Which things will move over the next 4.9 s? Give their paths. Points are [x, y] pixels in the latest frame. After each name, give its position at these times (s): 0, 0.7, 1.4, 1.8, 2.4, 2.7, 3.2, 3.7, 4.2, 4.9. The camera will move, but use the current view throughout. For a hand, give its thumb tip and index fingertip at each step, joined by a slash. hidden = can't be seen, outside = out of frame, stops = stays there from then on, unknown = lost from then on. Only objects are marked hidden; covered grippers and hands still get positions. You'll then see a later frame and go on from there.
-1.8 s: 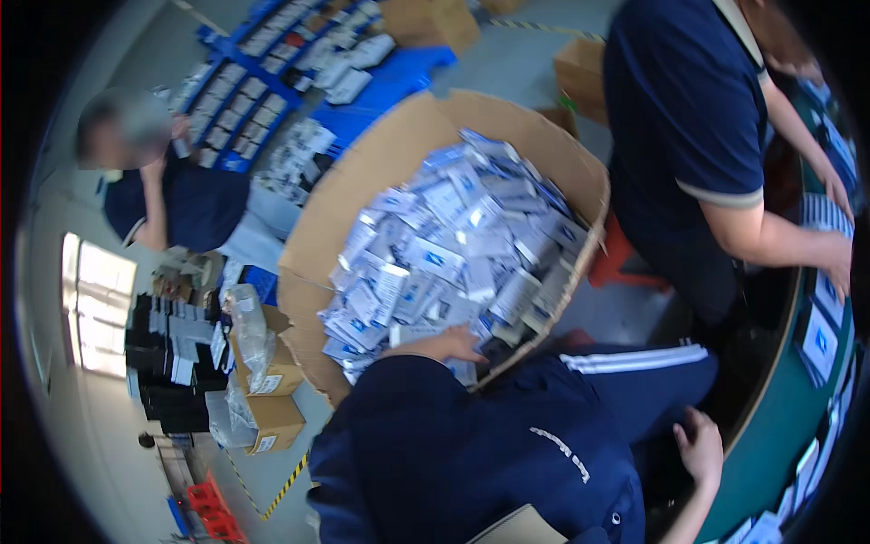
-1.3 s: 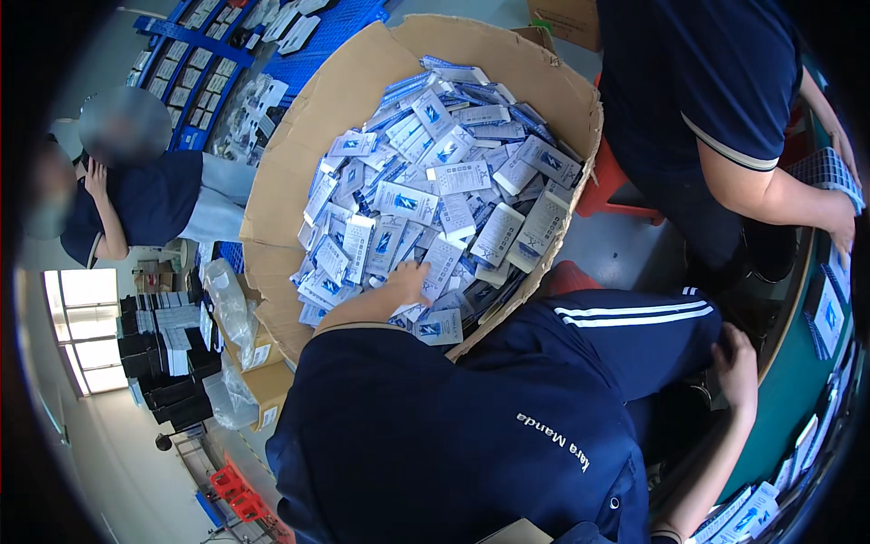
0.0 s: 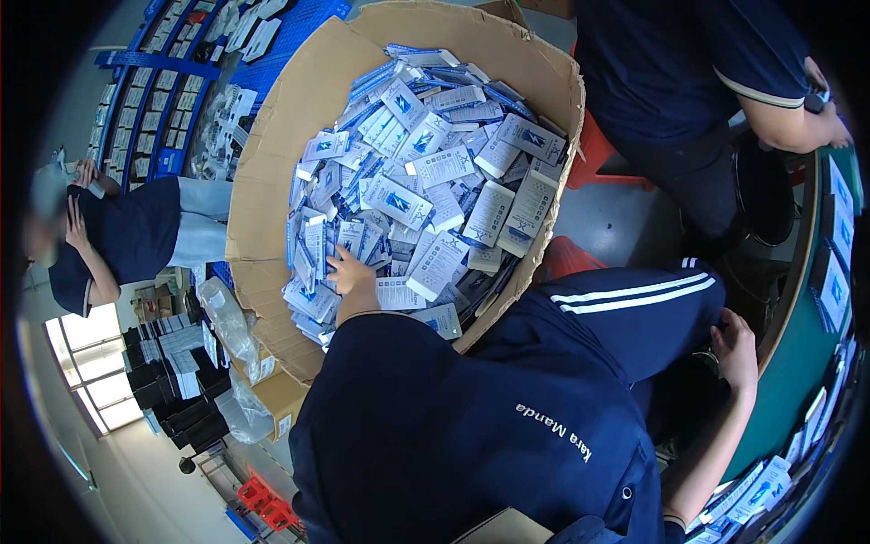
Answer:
bunch of white and blue battery boxes: hidden hidden [406, 186] [437, 250] [467, 230] [471, 204] [461, 245] [488, 186] [513, 209] [466, 178]
left hand: [366, 273]/[335, 245] [336, 252]/[318, 226] [388, 188]/[388, 160] [427, 251]/[423, 217] [454, 234]/[444, 213] [456, 209]/[453, 196] [451, 265]/[428, 244] [472, 198]/[465, 194] [509, 223]/[500, 205] [456, 185]/[454, 171]

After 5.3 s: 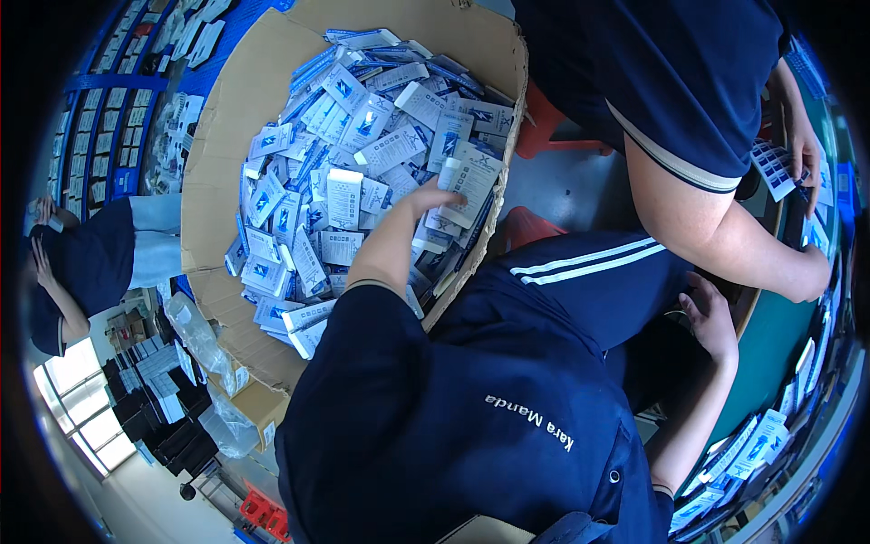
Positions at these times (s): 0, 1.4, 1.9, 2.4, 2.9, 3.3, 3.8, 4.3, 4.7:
bunch of white and blue battery boxes: [461, 188] [457, 197] [407, 156] [216, 34] [835, 215] [736, 473] [741, 461] hidden hidden
left hand: [461, 203]/[461, 187] [467, 192]/[469, 189] [414, 164]/[401, 142] [182, 99]/[204, 45] [776, 351]/[816, 328] [741, 470]/[739, 508] [712, 485]/[719, 502] [538, 172]/[531, 154] [426, 285]/[416, 244]
right hand: [682, 296]/[689, 272] [681, 299]/[689, 279] [676, 301]/[682, 278] [666, 298]/[672, 274] [627, 304]/[634, 283] [641, 302]/[648, 281] [653, 323]/[662, 297] [717, 316]/[718, 312] [740, 278]/[749, 256]

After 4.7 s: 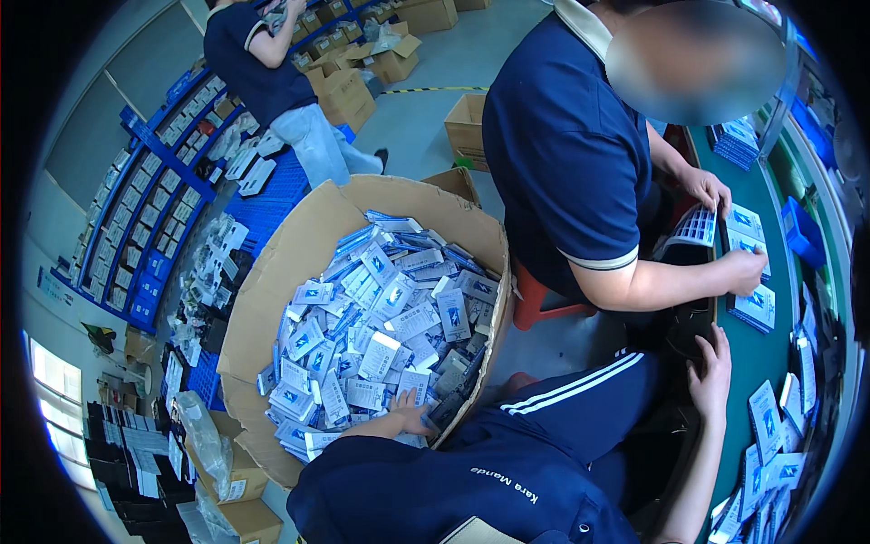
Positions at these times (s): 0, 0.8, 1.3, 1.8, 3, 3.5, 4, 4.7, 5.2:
bunch of white and blue battery boxes: hidden [420, 419] [413, 418] [375, 394] hidden hidden [406, 415] [427, 401] [372, 207]
left hand: [433, 432]/[426, 399] [409, 418]/[432, 396] [399, 419]/[418, 408] [370, 389]/[385, 385] [400, 429]/[416, 396] [396, 418]/[408, 385] [401, 419]/[405, 390] [426, 418]/[423, 386] [383, 220]/[373, 200]

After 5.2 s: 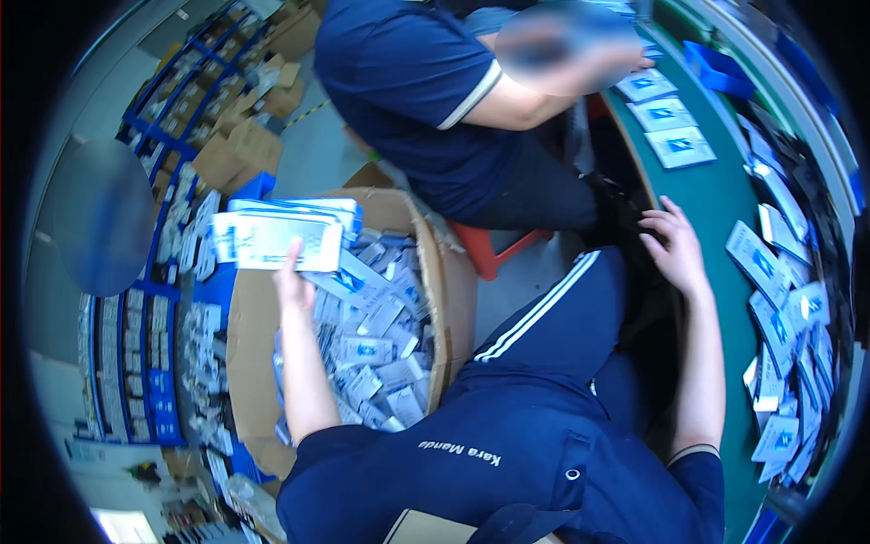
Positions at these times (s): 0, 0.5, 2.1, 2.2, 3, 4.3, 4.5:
bunch of white and blue battery boxes: [288, 237] [778, 169] [817, 325] [817, 325] [817, 325] hidden hidden
white and blue Axtron box: hidden hidden [741, 464] [728, 459] [703, 401] [743, 398] [742, 383]
pink and black battery in clear tray: hidden outside outside outside [716, 467] hidden hidden
left hand: [300, 242]/[289, 231] [748, 234]/[764, 204] [772, 323]/[809, 275] [760, 345]/[802, 306] [672, 407]/[722, 387] [750, 379]/[749, 361] [750, 342]/[750, 330]
right hand: [648, 238]/[646, 226] [633, 271]/[633, 258] [697, 489]/[722, 477] [686, 489]/[711, 478] [678, 473]/[693, 477] [748, 402]/[757, 417] [730, 393]/[740, 412]

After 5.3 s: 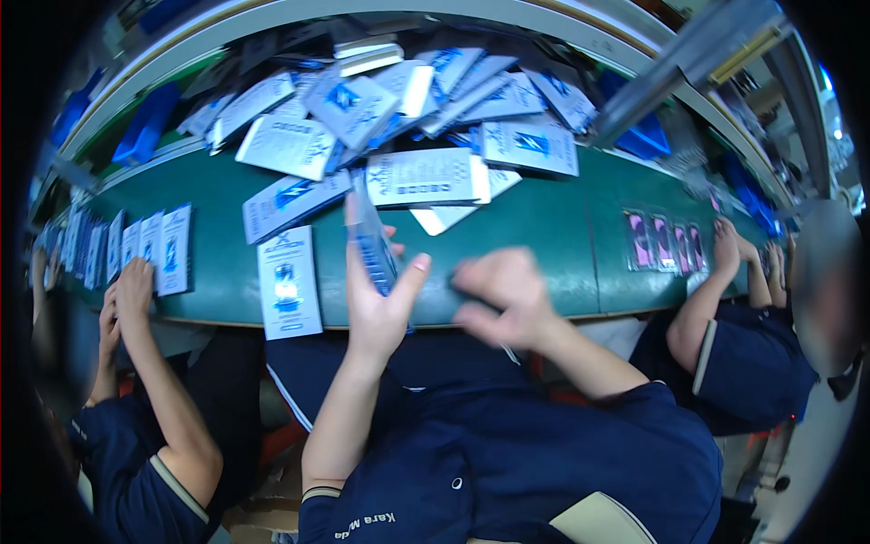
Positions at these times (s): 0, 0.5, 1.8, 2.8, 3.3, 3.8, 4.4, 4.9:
white and blue Axtron box: [371, 238] [452, 285] [419, 290] [305, 307] [292, 286] stops
white and blue Axtron box: [426, 177] [426, 177] [426, 177] [426, 177] [445, 291] [448, 295] [441, 259] [430, 283]
pink and black battery in clear tray: [639, 239] [550, 249] hidden hidden hidden hidden hidden hidden
pink and black battery in clear tray: [662, 242] [662, 242] [662, 242] [662, 242] [662, 242] [534, 296] hidden hidden
left hand: [413, 262]/[370, 210] [455, 316]/[451, 249] [384, 254]/[367, 254] [297, 289]/[256, 251] [446, 333]/[442, 266] [451, 326]/[443, 263] [470, 269]/[409, 229] [399, 246]/[371, 228]
right hand: [479, 284]/[482, 263] [549, 271]/[556, 239] [440, 257]/[435, 235] [418, 295]/[405, 245] [530, 269]/[535, 222] [534, 319]/[538, 295] [480, 242]/[447, 225] [453, 250]/[454, 212]

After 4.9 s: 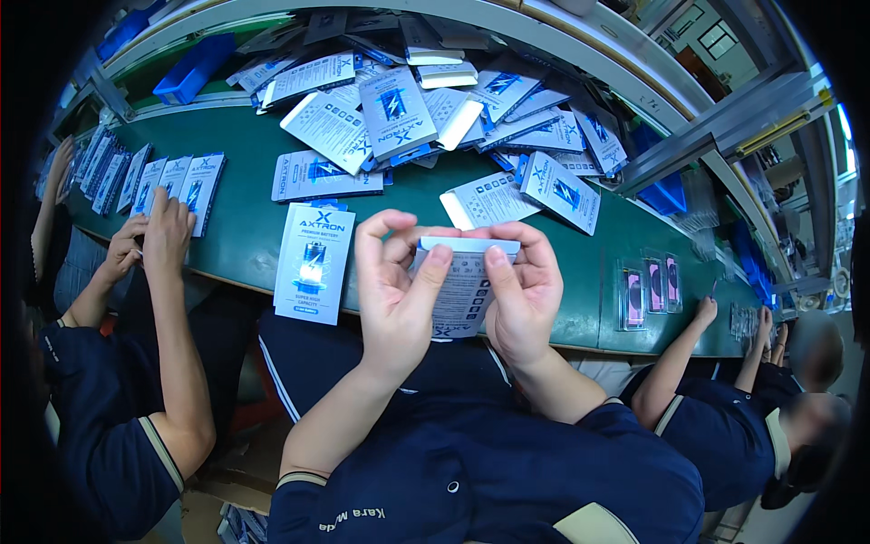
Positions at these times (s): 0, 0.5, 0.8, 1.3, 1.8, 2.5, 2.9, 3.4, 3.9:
white and blue Axtron box: [461, 286] [451, 289] [409, 278] [314, 259] [314, 259] [314, 259] [314, 259] [314, 259] hidden
white and blue Axtron box: [491, 201] [491, 201] [491, 201] [457, 293] [470, 296] [483, 276] [463, 295] [460, 295] [318, 255]
pink and black battery in clear tray: [633, 296] [633, 296] [633, 296] [633, 296] [570, 281] hidden hidden hidden hidden
left hand: [438, 246]/[414, 224] [421, 252]/[404, 239] [389, 276]/[372, 226] [442, 350]/[472, 304] [455, 331]/[469, 264] [505, 307]/[469, 251] [447, 256]/[415, 234] [440, 253]/[412, 254] [297, 266]/[280, 223]
right hand: [484, 260]/[492, 226] [444, 283]/[483, 269] [413, 370]/[435, 359] [514, 312]/[511, 298] [561, 297]/[576, 276] [521, 272]/[487, 249] [491, 278]/[496, 256] [458, 291]/[498, 273] [530, 234]/[582, 165]

